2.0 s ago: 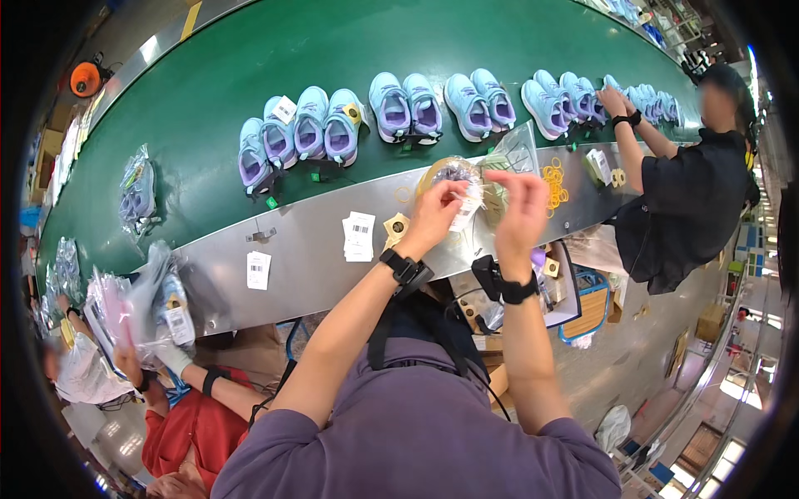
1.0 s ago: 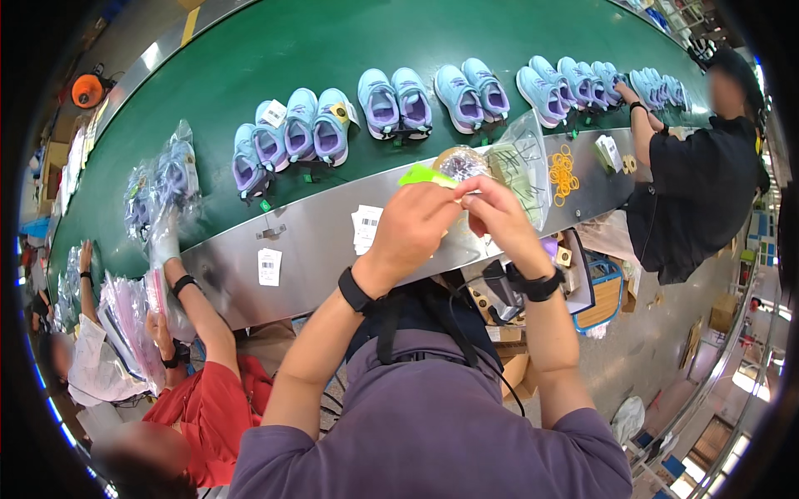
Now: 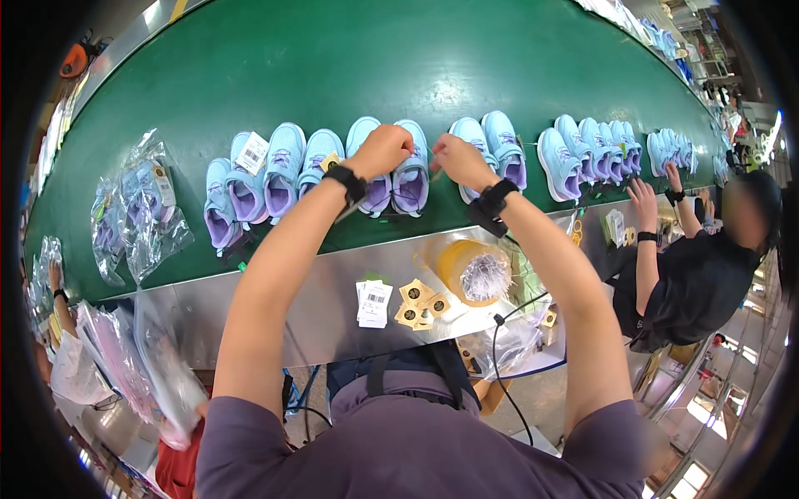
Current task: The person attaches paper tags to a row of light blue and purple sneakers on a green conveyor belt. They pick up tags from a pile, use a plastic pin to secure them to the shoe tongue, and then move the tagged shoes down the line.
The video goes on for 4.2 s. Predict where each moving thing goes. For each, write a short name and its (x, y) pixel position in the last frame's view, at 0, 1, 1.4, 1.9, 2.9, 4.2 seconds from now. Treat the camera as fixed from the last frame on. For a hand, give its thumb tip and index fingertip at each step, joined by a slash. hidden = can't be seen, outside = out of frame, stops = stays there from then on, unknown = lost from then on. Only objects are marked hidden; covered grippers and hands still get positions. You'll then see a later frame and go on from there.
bundle of paper tags with plastic pin: (438, 171) (429, 165) (430, 155) stops
bundle of paper tags with plastic pin: hidden hidden hidden hidden (421, 290) (505, 310)
left hand: (411, 153)/(409, 150) (412, 154)/(411, 156) (410, 140)/(415, 140) (425, 147)/(419, 129) (416, 249)/(397, 264) (505, 295)/(507, 286)
right hand: (440, 157)/(435, 154) (426, 156)/(425, 156) (435, 134)/(425, 132) (434, 135)/(429, 130) (517, 335)/(504, 331) (540, 301)/(543, 295)

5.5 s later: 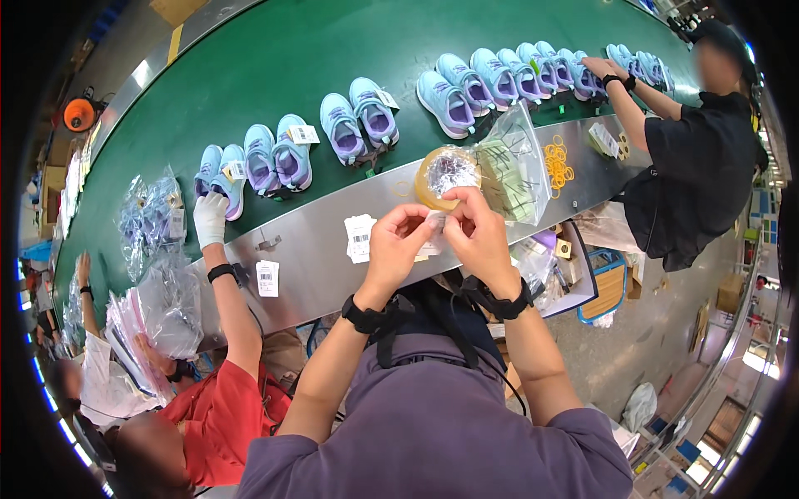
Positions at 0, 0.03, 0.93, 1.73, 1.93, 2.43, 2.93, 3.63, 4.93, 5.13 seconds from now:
bundle of paper tags with plastic pin: (431, 236) (431, 235) (547, 222) (484, 83) (475, 113) (446, 97) (428, 78) (424, 84) (420, 77) (417, 91)
pair of light blue and purple sneakers: (453, 95) (453, 95) (453, 88) (414, 95) (415, 104) (411, 107) (397, 102) stops
left hand: (433, 224)/(431, 213) (435, 225)/(434, 214) (470, 129)/(476, 102) (433, 76)/(431, 73) (427, 87)/(431, 86) (426, 86)/(428, 86) (418, 77)/(423, 77) (420, 82)/(413, 75) (418, 86)/(412, 76) (415, 91)/(409, 78)
right hand: (448, 220)/(448, 197) (449, 220)/(449, 198) (576, 195)/(574, 192) (488, 82)/(485, 85) (460, 92)/(457, 94) (439, 85)/(437, 88) (436, 68)/(430, 69) (426, 75)/(431, 73) (422, 78)/(427, 72) (416, 84)/(419, 80)

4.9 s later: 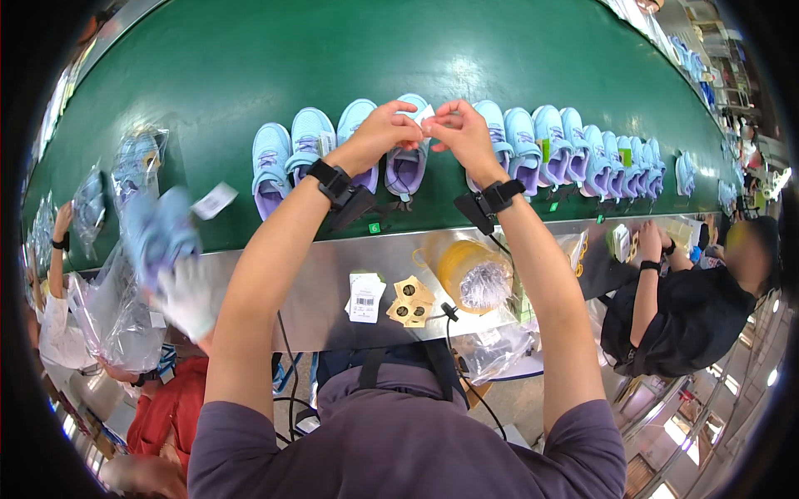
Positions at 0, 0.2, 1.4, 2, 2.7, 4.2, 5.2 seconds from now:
bundle of paper tags with plastic pin: (424, 119) (415, 136) (423, 132) stops
bundle of paper tags with plastic pin: hidden hidden hidden (388, 278) (456, 345) (513, 329) (612, 337)
pair of light blue and purple sneakers: (506, 146) (506, 146) (506, 146) (506, 146) (506, 146) (506, 146) (456, 140)
left hand: (418, 133)/(415, 111) (412, 138)/(411, 112) (492, 294)/(518, 280) (384, 269)/(370, 273) (456, 329)/(458, 319) (515, 327)/(517, 325) (469, 185)/(465, 170)
right hand: (427, 123)/(436, 115) (416, 128)/(423, 123) (551, 346)/(553, 343) (430, 298)/(439, 293) (483, 349)/(483, 345) (533, 327)/(536, 324) (625, 322)/(625, 317)

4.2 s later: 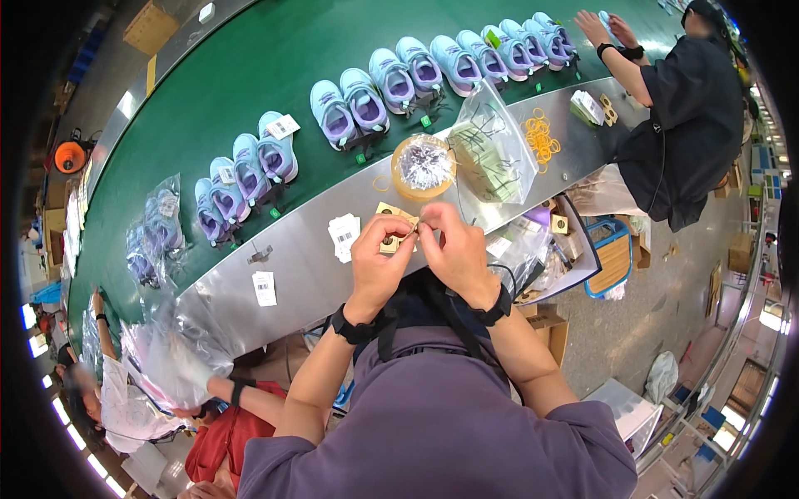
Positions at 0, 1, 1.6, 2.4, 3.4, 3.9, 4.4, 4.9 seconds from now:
bundle of paper tags with plastic pin: (402, 237) (560, 200) (461, 60) (399, 86) (397, 76) (397, 78) (393, 83) (393, 83)
pair of light blue and purple sneakers: (348, 109) (326, 116) (312, 128) stops
pair of light blue and purple sneakers: (404, 75) (404, 75) (381, 87) (375, 104) stops
left hand: (412, 236)/(406, 231) (359, 142)/(351, 133) (412, 113)/(403, 113) (388, 86)/(390, 84) (386, 71)/(384, 63) (392, 77)/(379, 64) (386, 74)/(374, 47) (458, 160)/(486, 126)
right hand: (425, 225)/(426, 220) (570, 173)/(566, 167) (474, 37)/(462, 35) (399, 81)/(399, 81) (400, 63)/(399, 61) (395, 69)/(394, 65) (408, 42)/(413, 36) (504, 162)/(503, 153)

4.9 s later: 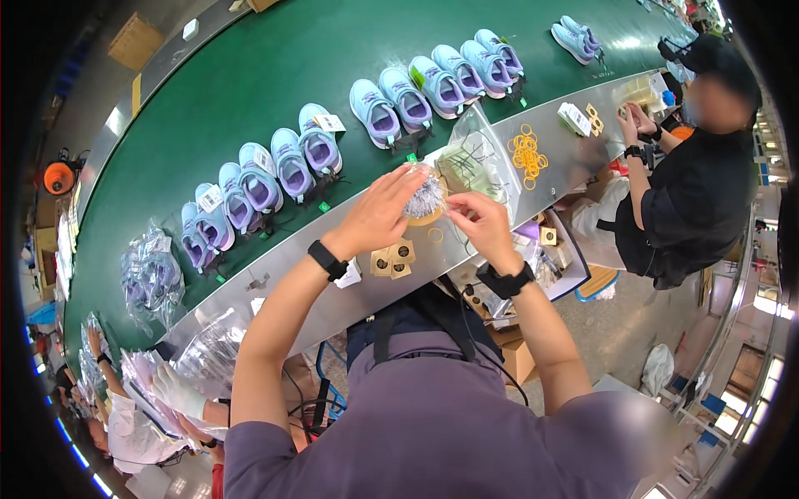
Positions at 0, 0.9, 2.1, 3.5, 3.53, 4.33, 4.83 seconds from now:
bundle of paper tags with plastic pin: hidden (353, 254) (430, 246) (567, 87) (577, 84) (464, 102) (454, 103)
pair of light blue and purple sneakers: (390, 106) (390, 106) (390, 106) (377, 107) (376, 108) (326, 147) (326, 147)
pair of light blue and purple sneakers: (446, 80) (446, 80) (446, 80) (446, 80) (446, 80) (428, 99) (421, 106)
left hand: (397, 213)/(425, 172) (342, 244)/(331, 255) (425, 236)/(419, 225) (448, 113)/(434, 109) (450, 109)/(439, 105) (444, 77)/(442, 78) (434, 84)/(434, 85)
right hand: (449, 210)/(449, 199) (418, 246)/(420, 230) (462, 233)/(461, 211) (571, 67)/(565, 64) (574, 60)/(569, 57) (461, 80)/(458, 83) (445, 86)/(442, 85)

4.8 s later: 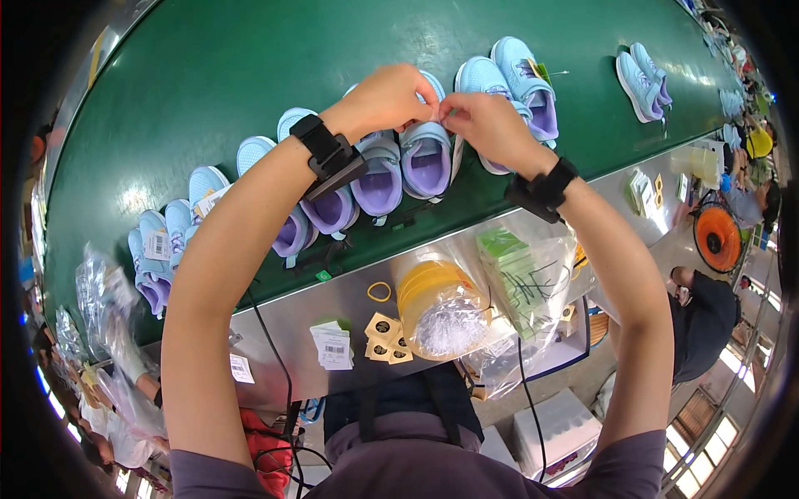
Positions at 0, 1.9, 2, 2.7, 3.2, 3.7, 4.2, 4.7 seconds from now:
bundle of paper tags with plastic pin: (457, 152) (383, 161) stops
bundle of paper tags with plastic pin: hidden hidden hidden hidden (347, 330) (367, 355) (400, 352) (412, 359)
pair of light blue and purple sneakers: (398, 147) (340, 186) stops
left hand: (427, 117)/(428, 116) (363, 147)/(363, 105) (357, 159)/(360, 116) (456, 346)/(491, 311) (338, 319)/(324, 321) (360, 347)/(356, 343) (393, 346)/(387, 334) (411, 348)/(403, 340)
right hand: (448, 122)/(444, 115) (635, 92)/(628, 85) (683, 113)/(673, 103) (543, 436)/(551, 428) (423, 330)/(434, 321) (431, 343)/(437, 340) (436, 352)/(426, 338) (435, 347)/(439, 348)

